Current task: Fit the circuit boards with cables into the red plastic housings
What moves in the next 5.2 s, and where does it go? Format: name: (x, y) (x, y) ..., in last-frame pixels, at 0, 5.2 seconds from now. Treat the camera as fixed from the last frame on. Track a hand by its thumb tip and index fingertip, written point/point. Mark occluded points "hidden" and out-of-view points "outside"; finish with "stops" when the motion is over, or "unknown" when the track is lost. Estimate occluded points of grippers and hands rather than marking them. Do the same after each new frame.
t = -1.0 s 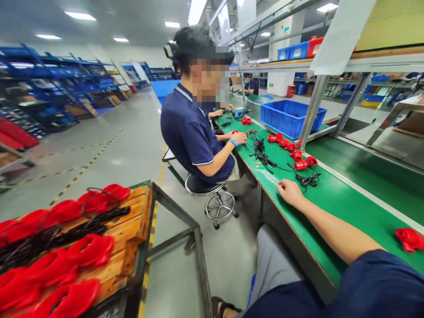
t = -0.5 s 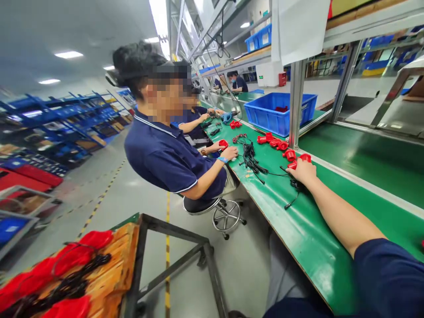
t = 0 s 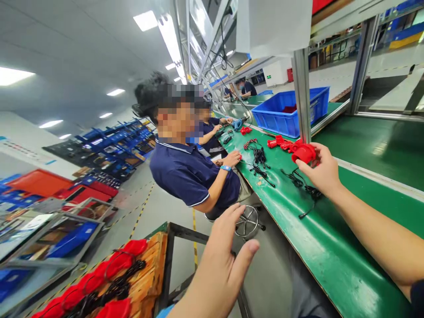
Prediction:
right hand: (296, 162)/(307, 146) (304, 162)/(301, 152)

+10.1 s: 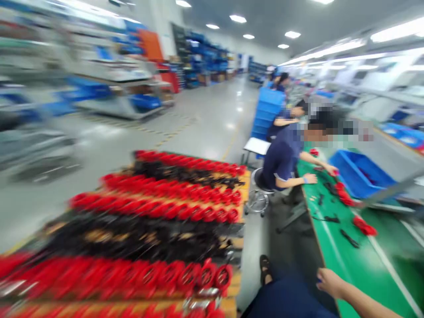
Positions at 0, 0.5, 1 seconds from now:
right hand: (309, 263)/(312, 264) (343, 229)/(345, 227) (359, 226)/(362, 222)

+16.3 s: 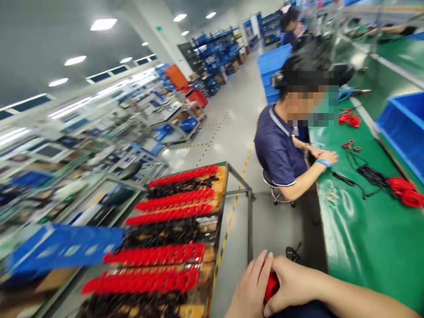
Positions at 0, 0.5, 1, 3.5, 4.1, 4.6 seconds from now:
red housing with black cable: (272, 286) outside outside hidden outside outside
red housing with black cable: hidden hidden hidden (298, 258) outside outside
left hand: (262, 293)/(270, 262) outside outside unknown
right hand: outside/(259, 295) outside outside (304, 271)/(300, 255) outside outside

